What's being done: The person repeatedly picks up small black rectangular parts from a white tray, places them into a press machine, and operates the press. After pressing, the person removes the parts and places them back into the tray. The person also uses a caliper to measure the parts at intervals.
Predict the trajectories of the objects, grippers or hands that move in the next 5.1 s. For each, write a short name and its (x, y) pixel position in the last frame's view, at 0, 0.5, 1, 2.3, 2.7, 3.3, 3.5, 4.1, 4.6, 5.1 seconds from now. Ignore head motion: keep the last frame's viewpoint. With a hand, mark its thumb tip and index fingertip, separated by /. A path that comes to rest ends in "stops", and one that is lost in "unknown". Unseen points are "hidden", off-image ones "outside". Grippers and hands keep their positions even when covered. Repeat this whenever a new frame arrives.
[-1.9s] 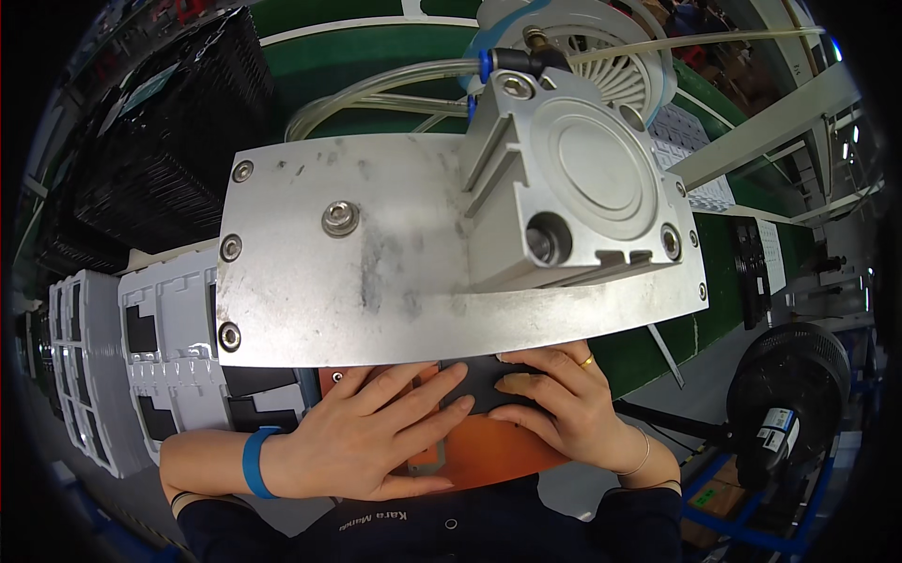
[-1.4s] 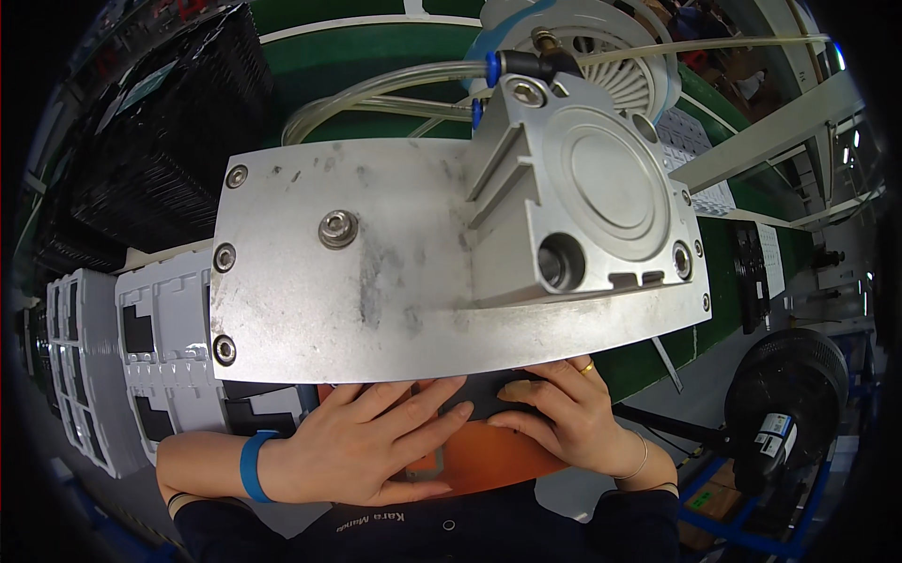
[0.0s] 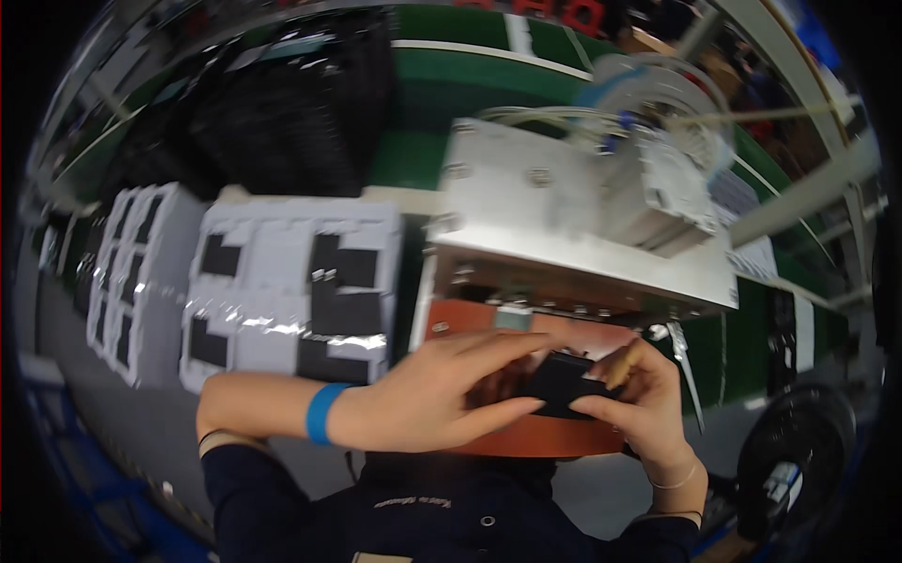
black notched flat part: (567, 386) (270, 253) (282, 259) (269, 261) stops
black notched flat part: (342, 304) (331, 304) (326, 323) (534, 410) (547, 407) (549, 359) (547, 367) (542, 383) (544, 395) (548, 380)
left hand: (517, 414)/(530, 352) (252, 249)/(243, 230) (281, 275)/(286, 254) (479, 479)/(520, 422) (477, 489)/(515, 425) (487, 443)/(518, 391) (488, 442)/(519, 394) (482, 449)/(518, 400) (478, 453)/(521, 405) (484, 448)/(521, 400)
right hand: (570, 408)/(596, 384) (351, 350)/(356, 302) (365, 335)/(365, 312) (546, 389)/(535, 364) (550, 436)/(564, 402) (552, 399)/(568, 371) (552, 402)/(569, 375) (547, 406)/(568, 381) (546, 414)/(568, 387) (549, 407)/(570, 386)

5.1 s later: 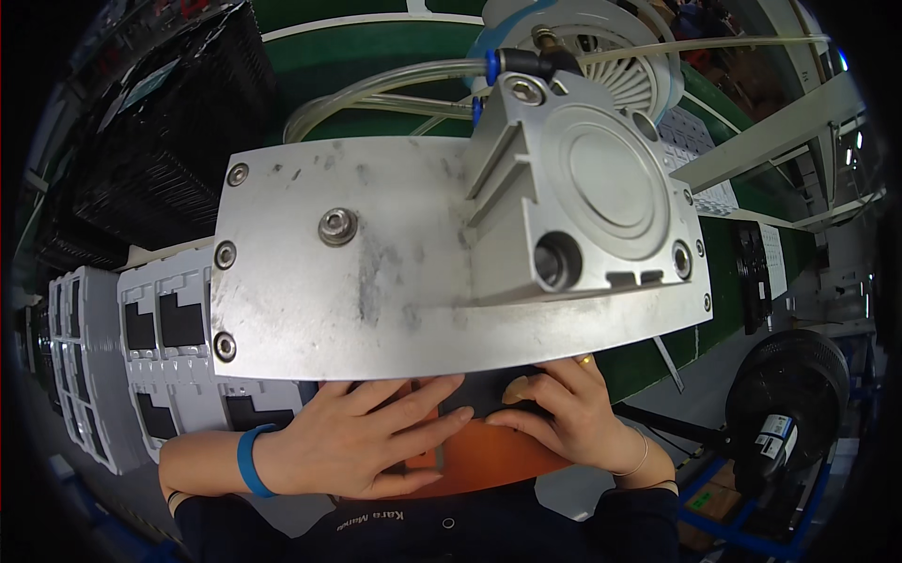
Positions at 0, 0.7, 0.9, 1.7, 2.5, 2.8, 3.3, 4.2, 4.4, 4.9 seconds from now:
black notched flat part: (486, 391) (308, 445) (189, 416) (201, 418) stops
black notched flat part: (257, 414) (257, 414) (257, 414) (259, 433) (480, 423) (470, 427) (479, 429) (475, 371) (477, 373) (481, 388)
left hand: (431, 477)/(459, 422) (282, 459)/(264, 417) (182, 413)/(166, 385) (160, 361)/(150, 349) (220, 430)/(179, 369) (218, 432)/(165, 372) (435, 511)/(463, 448) (434, 492)/(452, 415) (437, 493)/(453, 420) (437, 494)/(453, 423)
right hand: (494, 421)/(512, 399) (393, 483)/(397, 453) (318, 452)/(298, 410) (305, 433)/(282, 405) (500, 396)/(490, 385) (492, 400)/(474, 380) (489, 397)/(467, 382) (493, 412)/(500, 382) (495, 416)/(503, 387) (494, 419)/(509, 394)

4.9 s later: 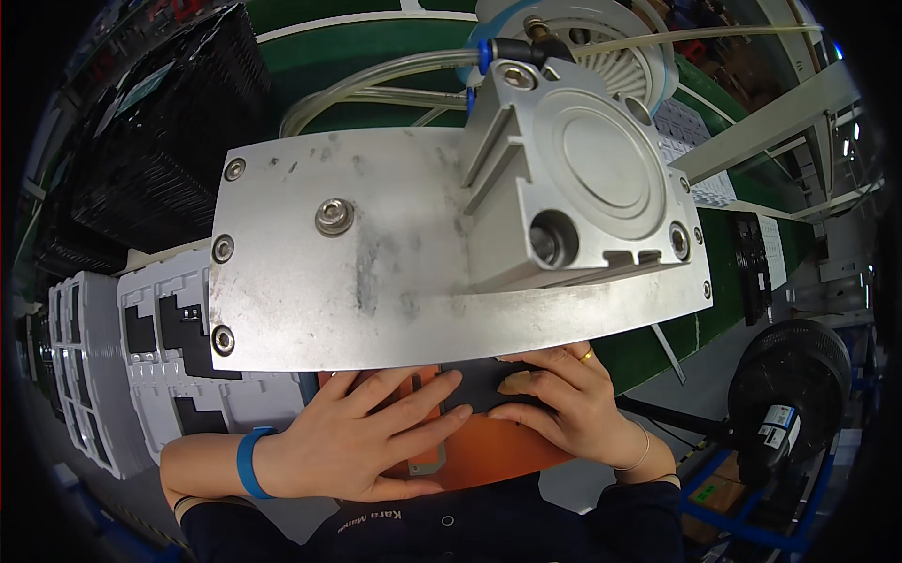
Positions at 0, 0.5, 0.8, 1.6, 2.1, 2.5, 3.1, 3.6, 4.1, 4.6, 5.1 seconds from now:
black notched flat part: (482, 384) (480, 383) (472, 367) (145, 412) (168, 411) (169, 417) (170, 411) (175, 409) (176, 409) hidden hidden
black notched flat part: (204, 355) (204, 355) (204, 355) (204, 355) (204, 339) (294, 473) (525, 384) (501, 406) (492, 412) (499, 406) (497, 425)
left hand: (441, 492)/(455, 421) (440, 490)/(454, 420) (436, 477)/(456, 410) (129, 408)/(112, 385) (185, 427)/(165, 401) (155, 421)/(148, 414) (162, 407)/(155, 395) (171, 410)/(164, 394) (167, 399)/(163, 396) (211, 456)/(187, 445) (516, 340)/(536, 326)
right hand: (496, 415)/(510, 390) (496, 415)/(513, 394) (493, 407)/(507, 385) (257, 401)/(235, 352) (237, 344)/(222, 312) (364, 465)/(360, 429) (555, 375)/(559, 349) (530, 393)/(539, 371) (520, 403)/(526, 383) (532, 422)/(551, 375) (504, 422)/(509, 393)

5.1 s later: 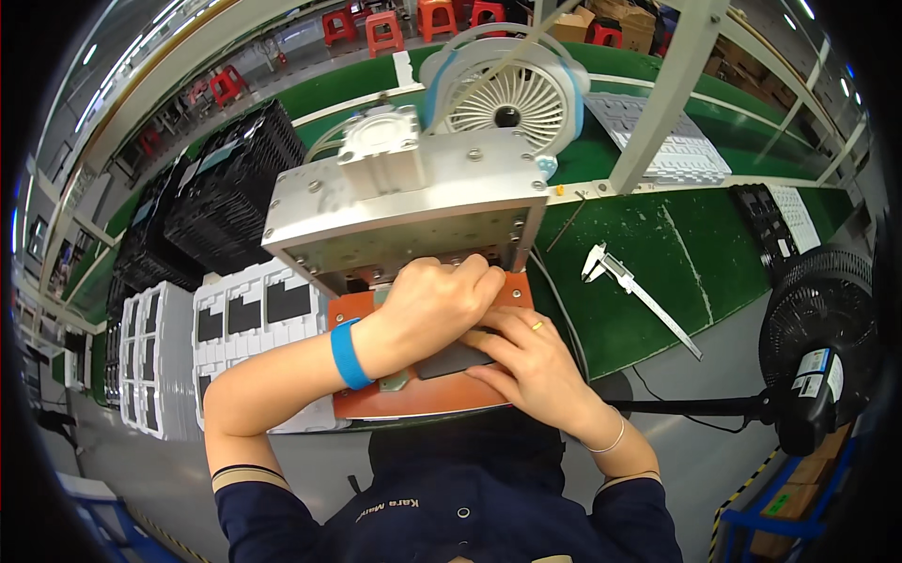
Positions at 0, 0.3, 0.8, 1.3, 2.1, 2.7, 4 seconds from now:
black notched flat part: (454, 358) (448, 358) (440, 348) (438, 351) (448, 348) (443, 320) (444, 320)
left hand: (472, 296)/(482, 281) (461, 288)/(473, 271) (396, 371)/(402, 340) (432, 445)/(449, 382) (425, 453)/(444, 382) (423, 421)/(437, 359) (415, 407)/(429, 350)
right hand: (476, 372)/(470, 338) (470, 378)/(467, 347) (472, 372)/(463, 339) (464, 346)/(439, 315) (475, 376)/(467, 333) (467, 358)/(463, 324) (475, 357)/(468, 325)

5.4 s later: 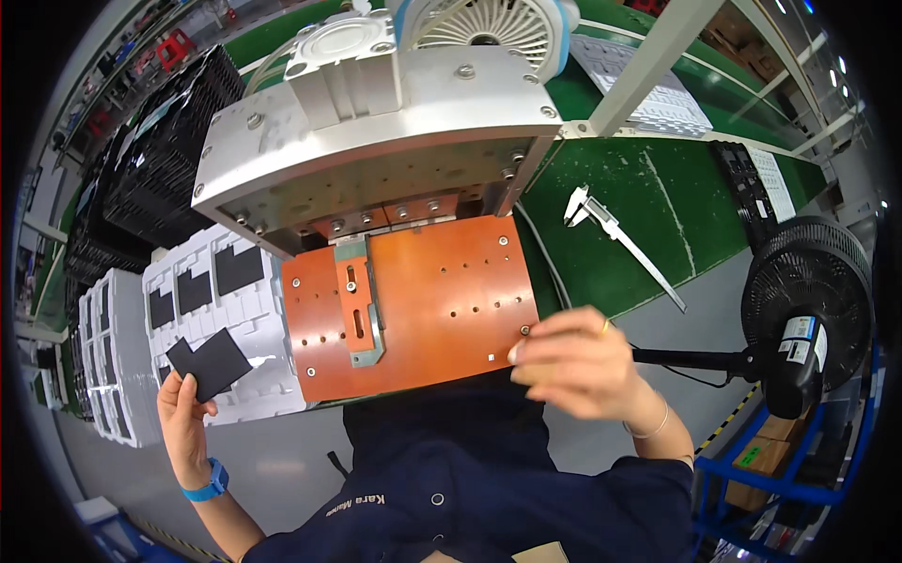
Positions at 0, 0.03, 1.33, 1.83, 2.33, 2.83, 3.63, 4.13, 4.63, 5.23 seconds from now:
black notched flat part: (193, 290) (193, 290) (193, 290) (193, 290) (195, 286) (175, 284) (94, 368) stops
black notched flat part: (207, 374) (207, 374) (207, 374) (207, 374) (208, 375) (200, 375) (110, 363) stops
black notched flat part: (174, 390) (174, 390) (174, 390) (174, 390) (164, 390) (151, 405) (119, 418) stops
black notched flat part: (211, 365) (210, 367) (258, 364) (258, 364) (263, 361) (258, 349) (103, 311) stops
white plastic tray: (214, 324) (214, 324) (214, 324) (234, 319) (224, 321) (201, 327) (111, 349) (101, 366) stops
black notched flat part: hidden hidden hidden hidden hidden hidden (227, 278) (227, 278) (247, 262) (421, 310)
black notched flat part: hidden hidden hidden hidden hidden hidden (156, 320) (156, 320) (178, 305) (216, 306)
left hand: (188, 373)/(199, 368) (186, 376)/(197, 372) (232, 370)/(226, 375) (168, 367)/(171, 372) (145, 356)/(154, 361) (118, 340)/(128, 337) (110, 416)/(105, 432) (141, 402)/(115, 388) (184, 274)/(180, 278) (213, 275)/(209, 293)
right hand: (528, 378)/(527, 362) (523, 384)/(523, 370) (408, 281)/(401, 280) (363, 315)/(357, 308) (368, 320)/(365, 316) (373, 305)/(373, 301) (374, 298)/(371, 295) (286, 317)/(264, 303) (269, 276)/(269, 230) (455, 305)/(453, 268)

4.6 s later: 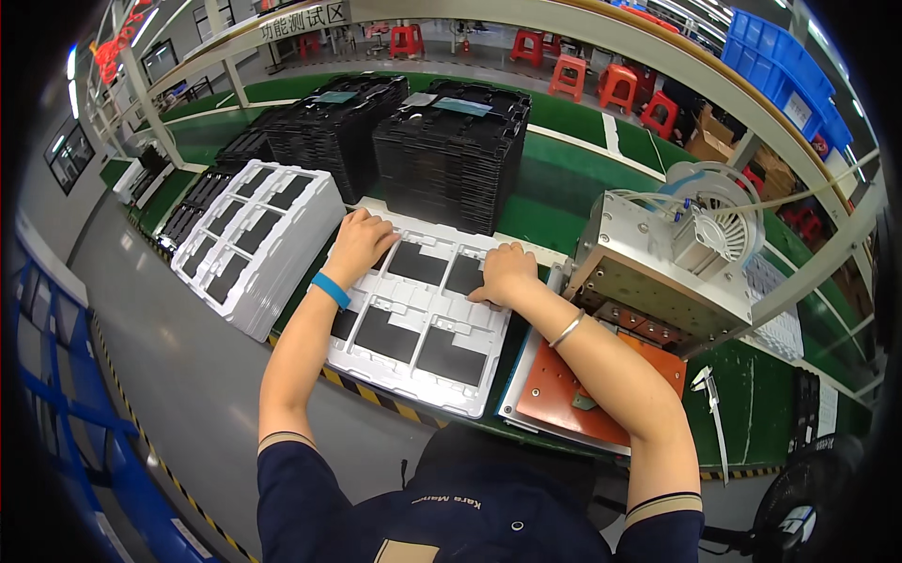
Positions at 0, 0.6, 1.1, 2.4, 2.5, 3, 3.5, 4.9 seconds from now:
black notched flat part: (469, 276) (646, 388) (623, 388) (626, 365) (628, 364) (623, 376) (621, 389) (353, 233)
black notched flat part: (374, 253) (428, 286) (423, 290) (423, 290) (423, 290) (423, 290) (423, 290) (412, 292)
left hand: (397, 237)/(388, 237) (443, 263)/(423, 271) (562, 467)/(595, 417) (567, 441)/(602, 394) unknown
right hand: (474, 299)/(495, 266) (648, 398)/(656, 376) (621, 388)/(624, 370) (619, 403)/(632, 378) (619, 403)/(632, 378) (617, 410)/(631, 385) (614, 416)/(630, 387) (447, 328)/(450, 302)

